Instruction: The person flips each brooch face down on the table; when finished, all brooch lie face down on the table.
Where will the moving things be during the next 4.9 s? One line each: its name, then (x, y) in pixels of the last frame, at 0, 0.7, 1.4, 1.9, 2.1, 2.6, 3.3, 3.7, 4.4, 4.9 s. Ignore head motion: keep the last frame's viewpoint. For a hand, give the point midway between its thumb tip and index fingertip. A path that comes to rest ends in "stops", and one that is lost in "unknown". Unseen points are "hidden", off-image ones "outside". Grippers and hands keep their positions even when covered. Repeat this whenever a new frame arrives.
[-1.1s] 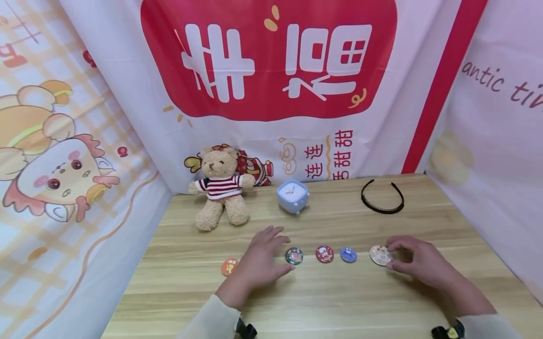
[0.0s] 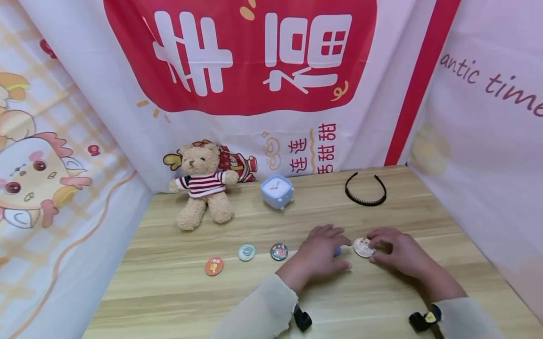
left hand: (347, 253) (356, 254) (356, 251) (357, 245) (356, 240) (357, 248) (357, 250) (357, 249) (328, 248) (329, 251)
right hand: (364, 253) (363, 254) (363, 255) (365, 243) (367, 240) (366, 245) stops

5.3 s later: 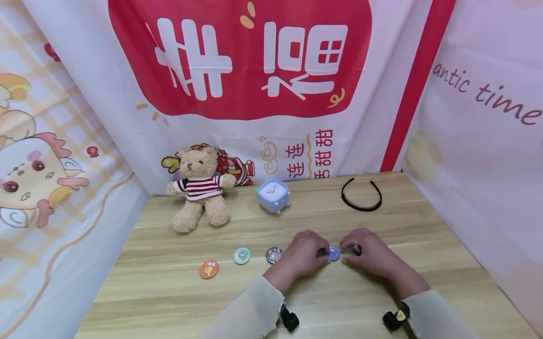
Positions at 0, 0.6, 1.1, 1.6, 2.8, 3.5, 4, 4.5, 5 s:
left hand: (326, 255) (327, 250) (326, 248) (328, 253) (300, 257) (299, 257) (300, 247) (299, 250) (301, 257)
right hand: (337, 253) (329, 251) (332, 245) (332, 254) (333, 254) (307, 257) (307, 248) (307, 247) (306, 255)

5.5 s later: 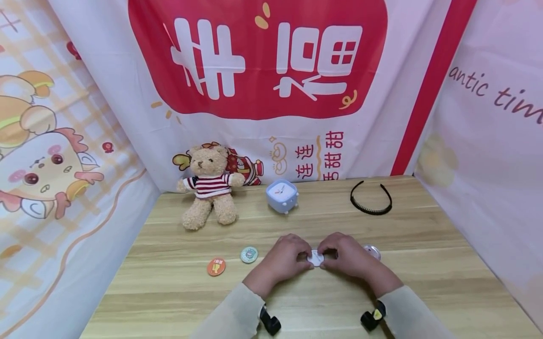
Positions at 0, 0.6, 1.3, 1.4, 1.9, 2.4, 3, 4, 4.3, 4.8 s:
left hand: (309, 260) (282, 257) (283, 261) (283, 261) (282, 261) (282, 251) (281, 256) (277, 257) (253, 255) (243, 260)
right hand: (314, 259) (314, 259) (313, 259) (310, 259) (287, 261) (288, 251) (288, 253) (288, 262) stops

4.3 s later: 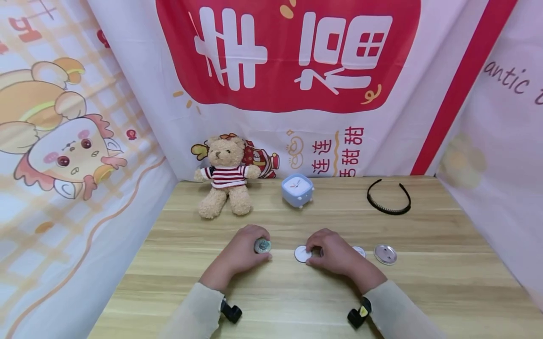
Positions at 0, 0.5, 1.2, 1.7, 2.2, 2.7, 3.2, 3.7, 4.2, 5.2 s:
mint green brooch: (262, 246) (263, 247) (272, 252) (272, 251) (272, 248) (272, 251) (273, 253) (273, 253) (273, 253) hidden
orange brooch: (230, 256) (230, 256) (230, 256) (230, 256) (230, 256) (230, 256) (230, 256) (230, 256) (231, 256) (245, 256)
left hand: (267, 248) (257, 251) (265, 256) (266, 252) (264, 250) (265, 255) (266, 256) (242, 254) (228, 261) (240, 259)
right hand: (302, 257) (302, 257) (277, 256) (271, 253) (274, 245) (272, 251) (272, 256) (272, 256) (273, 256) (252, 260)

